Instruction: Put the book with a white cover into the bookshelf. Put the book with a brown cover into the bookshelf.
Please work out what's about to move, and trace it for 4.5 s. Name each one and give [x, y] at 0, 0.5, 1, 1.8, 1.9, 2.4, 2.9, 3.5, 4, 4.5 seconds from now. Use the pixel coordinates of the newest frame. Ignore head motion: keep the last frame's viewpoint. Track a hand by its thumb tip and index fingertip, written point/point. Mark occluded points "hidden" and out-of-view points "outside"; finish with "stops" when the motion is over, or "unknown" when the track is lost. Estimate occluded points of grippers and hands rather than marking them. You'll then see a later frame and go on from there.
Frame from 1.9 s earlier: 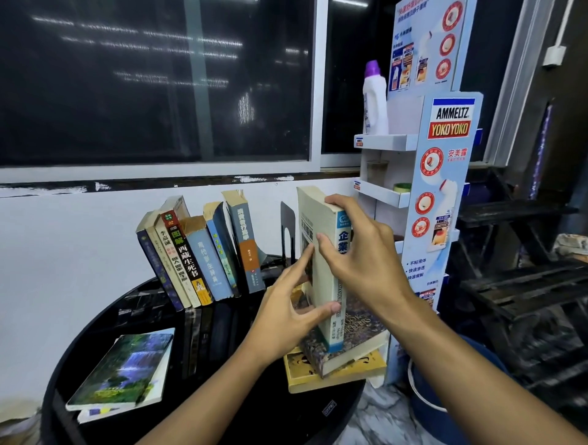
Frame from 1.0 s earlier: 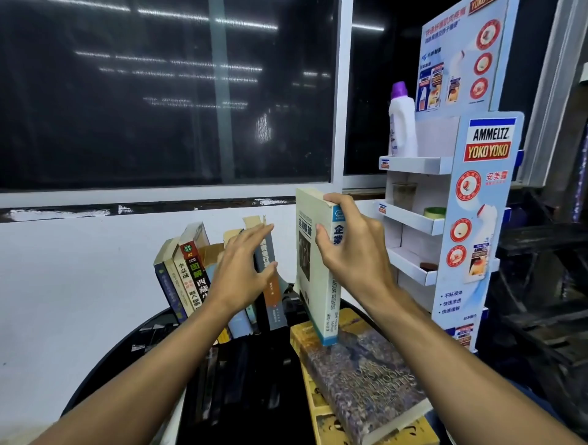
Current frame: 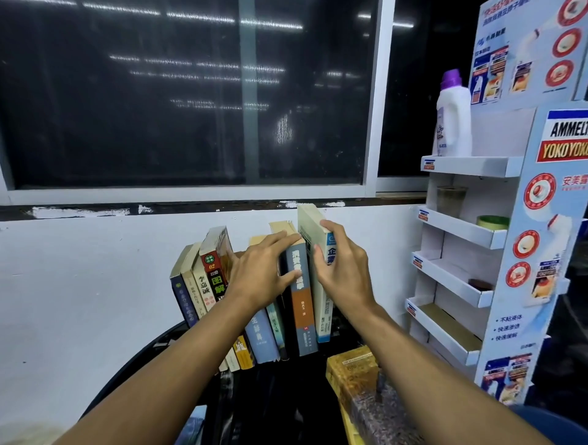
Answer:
thick white book with blue-lettered spine: [319, 275] [321, 284] [319, 294] [318, 298] [318, 297] [322, 302] [329, 303] stops
thick brown and gold book: [372, 404] [372, 404] [372, 404] [372, 404] [372, 404] [372, 404] [372, 404] [394, 409] [393, 410] [392, 393]
left hand: [302, 268]/[297, 228] [299, 269]/[297, 229] [300, 270]/[299, 229] [300, 271]/[297, 231] [299, 272]/[298, 232] [320, 285]/[314, 242] [386, 379]/[367, 332] [408, 438]/[374, 372] [408, 443]/[372, 368] [410, 437]/[375, 345]
right hand: [316, 248]/[323, 222] [318, 259]/[325, 236] [314, 284]/[310, 242] [311, 284]/[310, 240] [310, 285]/[311, 240] [326, 311]/[320, 264] [402, 381]/[391, 339] [443, 431]/[422, 377] [440, 431]/[418, 376] [436, 428]/[420, 347]

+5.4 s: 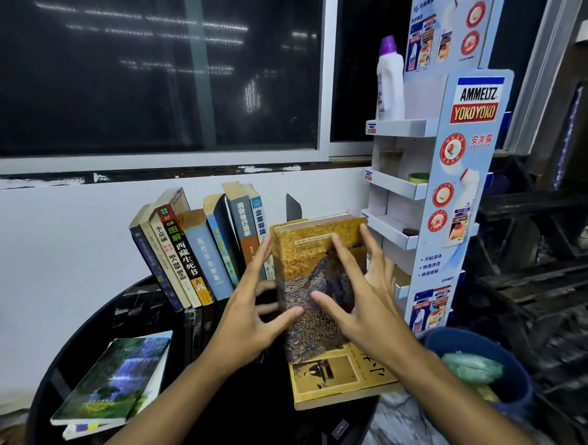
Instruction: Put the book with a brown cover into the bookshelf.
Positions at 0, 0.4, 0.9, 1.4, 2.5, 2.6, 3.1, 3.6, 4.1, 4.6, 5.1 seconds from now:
thick brown and gold book: [319, 286] [321, 293] [341, 298] [352, 292] [308, 237] [300, 233] [281, 225] [281, 231] [283, 236] [281, 240] [278, 241]
left hand: [304, 315]/[270, 238] [312, 329]/[278, 253] [341, 339]/[325, 269] [376, 343]/[337, 267] [262, 224]/[251, 187] [257, 218]/[247, 179] [248, 218]/[243, 183] stops
right hand: [313, 293]/[339, 230] [304, 306]/[348, 220] [353, 298]/[353, 231] [338, 284]/[362, 233] [300, 212]/[315, 183] [293, 207]/[307, 179] [273, 205]/[286, 180] [272, 213]/[283, 192] [272, 219]/[283, 199] [279, 231]/[273, 201] [276, 228]/[268, 201]

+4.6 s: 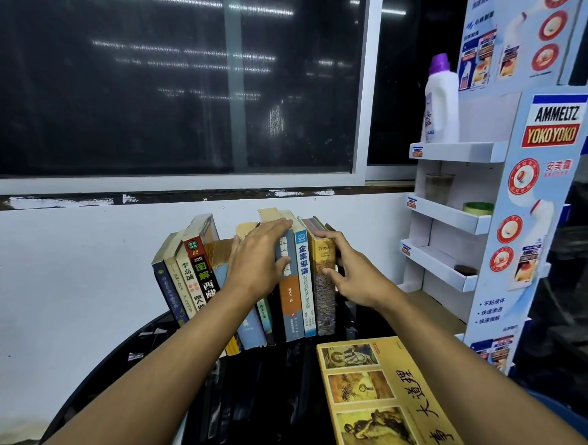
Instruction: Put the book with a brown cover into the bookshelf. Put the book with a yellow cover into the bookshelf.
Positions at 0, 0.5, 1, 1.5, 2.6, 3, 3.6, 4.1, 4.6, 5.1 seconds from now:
thick brown and gold book: [322, 280] [320, 282] [323, 286] [312, 272] stops
yellow book with cover pictures: [381, 396] [381, 396] [381, 396] [381, 396] [378, 400] [375, 391] [357, 342] [364, 351] [382, 365] [398, 360]
left hand: [288, 255]/[286, 215] [289, 256]/[286, 216] [300, 267]/[294, 221] [341, 360]/[328, 313] [374, 429]/[343, 370] [374, 425]/[345, 363] [329, 371]/[317, 304] [343, 412]/[318, 326] outside/[391, 371] outside/[415, 385]
right hand: [323, 270]/[317, 235] [319, 267]/[311, 234] [325, 286]/[326, 233] [384, 360]/[376, 312] [411, 420]/[405, 371] [417, 399]/[405, 356] [405, 354]/[404, 308] [388, 376]/[405, 302] [395, 368]/[423, 285] [427, 361]/[457, 307]

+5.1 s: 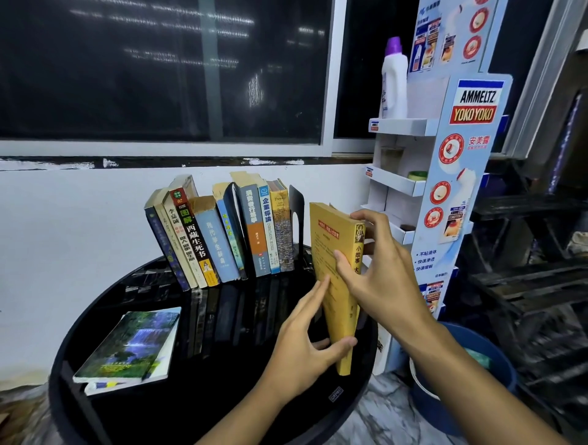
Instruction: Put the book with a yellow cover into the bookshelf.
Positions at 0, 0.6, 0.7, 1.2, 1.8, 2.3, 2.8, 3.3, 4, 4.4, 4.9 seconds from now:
yellow book with cover pictures: [337, 283] [312, 250] [301, 240] [275, 224] [246, 197] [219, 170] [221, 187] [223, 208] [232, 220] stops
left hand: [357, 341]/[331, 275] [286, 270]/[277, 230] [261, 250]/[252, 213] [231, 213]/[226, 185] [219, 227]/[214, 193] [217, 227]/[209, 194] [218, 226]/[209, 192] [217, 223]/[209, 190] [218, 223]/[209, 192] [222, 223]/[211, 189] [224, 223]/[213, 189]
right hand: [334, 254]/[351, 218] [318, 213]/[329, 178] [308, 205]/[319, 169] [285, 192]/[294, 157] [253, 161]/[265, 125] [221, 132]/[229, 96] [221, 166]/[226, 135] [223, 190]/[223, 163] [232, 202]/[234, 177] [233, 220]/[225, 177] [234, 219]/[224, 176]

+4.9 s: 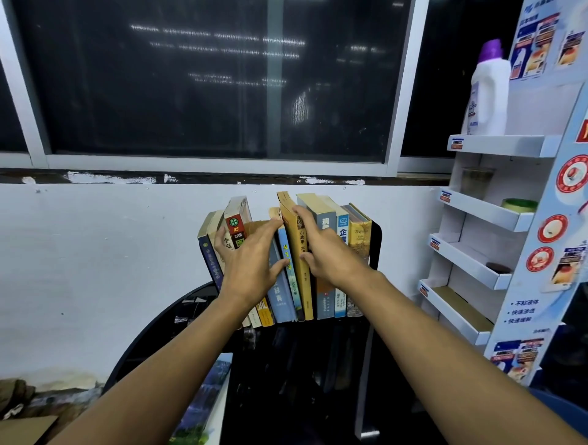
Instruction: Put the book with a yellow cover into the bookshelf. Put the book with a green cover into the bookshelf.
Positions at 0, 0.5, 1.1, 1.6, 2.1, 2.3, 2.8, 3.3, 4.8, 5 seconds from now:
thin green book with waterfall cover: [204, 401] [204, 401] [204, 401] [204, 401] [204, 401] [184, 406] [186, 399] [191, 384] [320, 242] [316, 235]
left hand: [288, 256]/[278, 216] [288, 256]/[278, 216] [286, 257]/[278, 216] [254, 277]/[257, 246] [182, 389]/[181, 352] [178, 427]/[173, 377] outside/[176, 374] [202, 444]/[184, 354] [290, 233]/[293, 200] [287, 233]/[290, 200]
right hand: [301, 253]/[294, 202] [301, 250]/[293, 202] [298, 251]/[289, 200] [285, 292]/[289, 247] [209, 395]/[227, 349] [199, 406]/[222, 353] [190, 417]/[221, 352] [214, 368]/[228, 337] [325, 224]/[331, 198] [319, 216]/[324, 192]

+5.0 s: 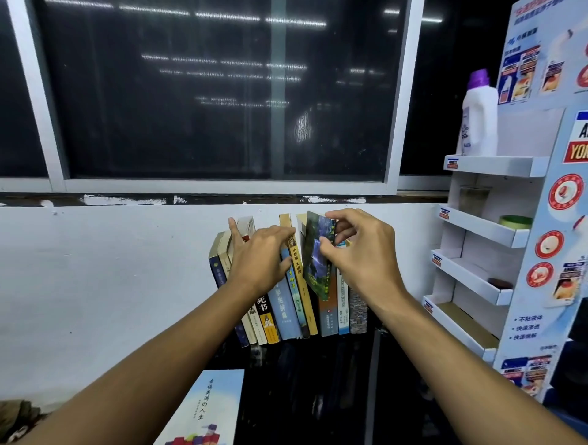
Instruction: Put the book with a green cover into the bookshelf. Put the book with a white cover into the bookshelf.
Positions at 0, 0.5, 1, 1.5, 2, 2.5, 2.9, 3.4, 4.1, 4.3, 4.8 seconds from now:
thin green book with waterfall cover: [319, 255] [310, 250] [308, 278] [310, 287] [312, 291] [314, 296] [313, 303] [313, 303] [310, 314] stops
left hand: [291, 252]/[294, 221] [287, 254]/[291, 221] [287, 253]/[290, 220] [287, 253]/[289, 221] [287, 252]/[290, 221] [295, 251]/[299, 220] [294, 249]/[299, 222] [293, 256]/[296, 222] [232, 353]/[237, 324] [217, 399]/[216, 367] outside/[198, 411]
right hand: [322, 238]/[325, 215] [312, 241]/[314, 217] [306, 275]/[308, 251] [314, 280]/[310, 255] [318, 285]/[315, 264] [320, 296]/[313, 272] [321, 300]/[312, 276] [316, 296]/[310, 275] [266, 356]/[273, 323] [242, 389]/[250, 354] [223, 407]/[234, 364]

